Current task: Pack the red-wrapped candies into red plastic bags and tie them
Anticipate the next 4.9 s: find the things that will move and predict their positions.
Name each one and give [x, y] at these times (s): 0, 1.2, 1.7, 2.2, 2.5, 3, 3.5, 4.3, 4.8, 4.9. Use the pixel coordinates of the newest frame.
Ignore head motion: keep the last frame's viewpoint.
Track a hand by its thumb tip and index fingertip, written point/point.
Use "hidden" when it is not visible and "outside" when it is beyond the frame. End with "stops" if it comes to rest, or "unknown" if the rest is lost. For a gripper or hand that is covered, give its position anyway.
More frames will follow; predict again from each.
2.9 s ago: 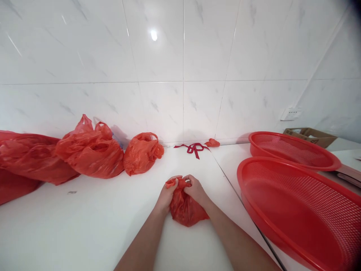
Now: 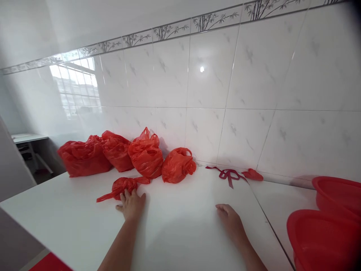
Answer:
empty red plastic bag: hidden hidden [203, 170] [216, 181] [225, 189] [199, 203] [194, 205] [216, 204] [222, 196] [223, 197]
left hand: [142, 193]/[135, 189] [179, 186]/[176, 174] [179, 183]/[174, 175] [176, 183]/[171, 175] [183, 192]/[183, 182] [191, 202]/[186, 190] [179, 194]/[176, 189] [206, 232]/[214, 234] [191, 206]/[190, 207] [192, 204]/[192, 205]
right hand: [220, 210]/[216, 207] [189, 182]/[188, 172] [211, 182]/[216, 177] unknown

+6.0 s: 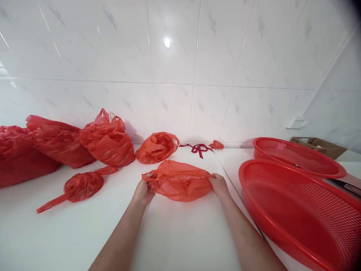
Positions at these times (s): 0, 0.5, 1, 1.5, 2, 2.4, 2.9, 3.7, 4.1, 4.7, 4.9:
empty red plastic bag: [180, 181] [183, 180] [180, 174] [180, 175] [179, 175] [176, 173] [177, 173] [183, 174] [183, 176] [184, 179] [184, 180]
left hand: [155, 174]/[155, 173] [153, 176]/[156, 177] [150, 171]/[156, 169] [154, 171]/[160, 169] [153, 172]/[159, 169] [151, 172]/[157, 169] [154, 173]/[158, 168] [159, 173]/[162, 168] [164, 176]/[167, 174] [156, 175]/[159, 172] [149, 172]/[145, 167]
right hand: [207, 178]/[211, 180] [212, 175]/[211, 172] [211, 170]/[214, 168] [199, 179]/[202, 172] [207, 182]/[204, 176] [207, 176]/[209, 171] [208, 174]/[206, 173] [220, 166]/[211, 167] [208, 172]/[210, 173] [211, 173]/[212, 173] [208, 172]/[208, 172]

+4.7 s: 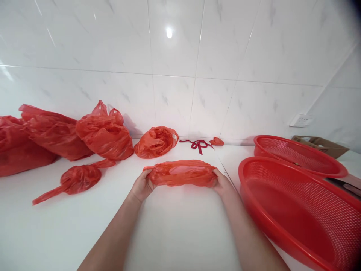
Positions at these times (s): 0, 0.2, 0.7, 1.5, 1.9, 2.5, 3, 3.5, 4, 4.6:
empty red plastic bag: [182, 174] [183, 175] [176, 183] [183, 191] [188, 193] [187, 192] [188, 191] [189, 190] [187, 187] [187, 185]
left hand: [154, 169]/[158, 166] [148, 166]/[143, 161] [174, 184]/[169, 182] [178, 204]/[186, 183] [183, 192]/[186, 180] [177, 186]/[173, 174] [172, 189]/[168, 175] [170, 176]/[163, 166] [169, 175]/[167, 167] [171, 179]/[168, 164]
right hand: [210, 169]/[211, 169] [207, 168]/[208, 168] [201, 180]/[201, 175] [190, 180]/[192, 177] [188, 194]/[192, 176] [194, 176]/[193, 174] [183, 195]/[187, 175] [184, 193]/[188, 172] [182, 186]/[183, 172] [185, 187]/[190, 182]

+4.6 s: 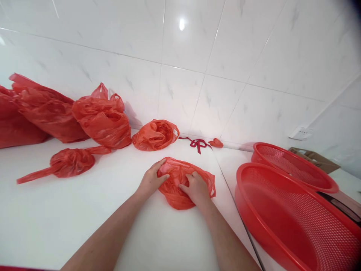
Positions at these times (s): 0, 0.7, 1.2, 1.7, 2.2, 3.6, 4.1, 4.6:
smaller red plastic basket: [293, 168] [293, 168] [293, 168] [293, 168] [293, 168] [293, 168] [263, 158] [242, 152]
left hand: [167, 174]/[166, 159] [160, 175]/[162, 158] [162, 169]/[159, 158] [158, 167]/[154, 158] [159, 170]/[153, 158] [156, 173]/[154, 165] unknown
right hand: [181, 184]/[185, 179] [181, 179]/[180, 178] [190, 178]/[188, 175] [196, 173]/[191, 174] outside/[309, 262] [321, 207]/[316, 197] unknown

